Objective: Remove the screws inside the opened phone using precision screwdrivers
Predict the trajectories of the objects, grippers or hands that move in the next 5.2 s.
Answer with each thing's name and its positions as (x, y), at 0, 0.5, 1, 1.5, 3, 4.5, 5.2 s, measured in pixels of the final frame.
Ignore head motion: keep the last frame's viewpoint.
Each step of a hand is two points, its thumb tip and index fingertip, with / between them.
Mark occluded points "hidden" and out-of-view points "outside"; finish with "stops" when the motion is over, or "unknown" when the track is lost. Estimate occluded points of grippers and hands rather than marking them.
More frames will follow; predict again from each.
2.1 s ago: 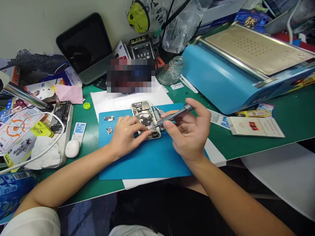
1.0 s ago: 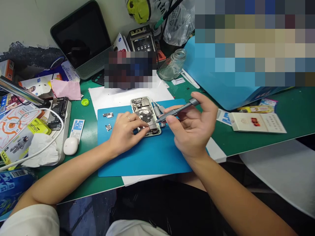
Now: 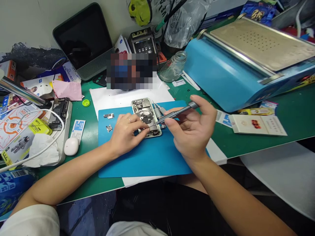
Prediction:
grey precision screwdriver: (174, 115) (173, 114) (174, 114) (175, 115) (173, 115) (166, 121) (161, 122)
left hand: (149, 128)/(147, 129) (149, 127)/(146, 130) (149, 128)/(147, 129) (149, 128)/(148, 129) (150, 128)/(147, 130) (170, 182)/(156, 164) (166, 180)/(156, 161)
right hand: (163, 121)/(189, 97) (165, 122)/(191, 97) (166, 122)/(191, 97) (169, 121)/(192, 97) (166, 119)/(189, 96) (159, 127)/(175, 110) (156, 128)/(166, 111)

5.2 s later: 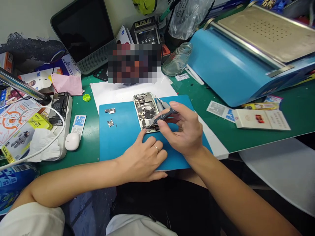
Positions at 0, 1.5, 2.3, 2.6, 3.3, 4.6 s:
grey precision screwdriver: (164, 116) (159, 121) (159, 118) (157, 119) (156, 120) (163, 120)
right hand: (158, 123)/(170, 105) (161, 122)/(159, 111) (162, 121)/(161, 110) (157, 123)/(156, 111) (157, 122)/(158, 110) (162, 123)/(172, 108)

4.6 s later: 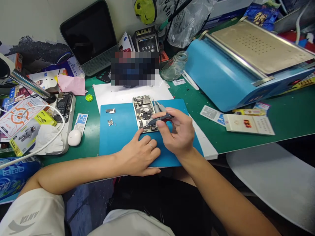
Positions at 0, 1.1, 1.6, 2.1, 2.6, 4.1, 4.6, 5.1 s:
grey precision screwdriver: (157, 120) (162, 117) (166, 116) stops
left hand: (161, 171)/(152, 153) (146, 129)/(138, 130) (147, 127)/(143, 125) stops
right hand: (157, 123)/(165, 109) (161, 119)/(173, 105) (166, 118)/(180, 101) (165, 117)/(177, 101) (163, 118)/(182, 98) stops

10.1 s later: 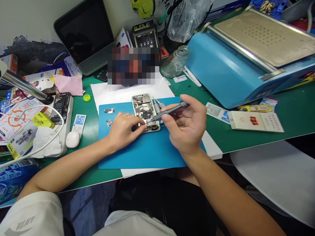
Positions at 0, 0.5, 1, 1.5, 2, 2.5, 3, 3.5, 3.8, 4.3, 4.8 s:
grey precision screwdriver: (166, 113) (165, 113) (164, 114) (165, 113) (158, 117) (154, 118) (151, 119) (142, 122) stops
left hand: (147, 125)/(143, 127) (147, 125)/(143, 128) (148, 125)/(143, 128) (155, 140)/(148, 140) (165, 172)/(163, 148) (163, 173)/(165, 143) stops
right hand: (162, 118)/(177, 97) (161, 118)/(177, 97) (158, 119)/(173, 98) (161, 116)/(177, 97) (154, 122)/(165, 104) (150, 124)/(158, 108) (149, 124)/(155, 108) (143, 126)/(138, 113) (145, 119)/(141, 107) (143, 121)/(137, 110) (143, 121)/(138, 112)

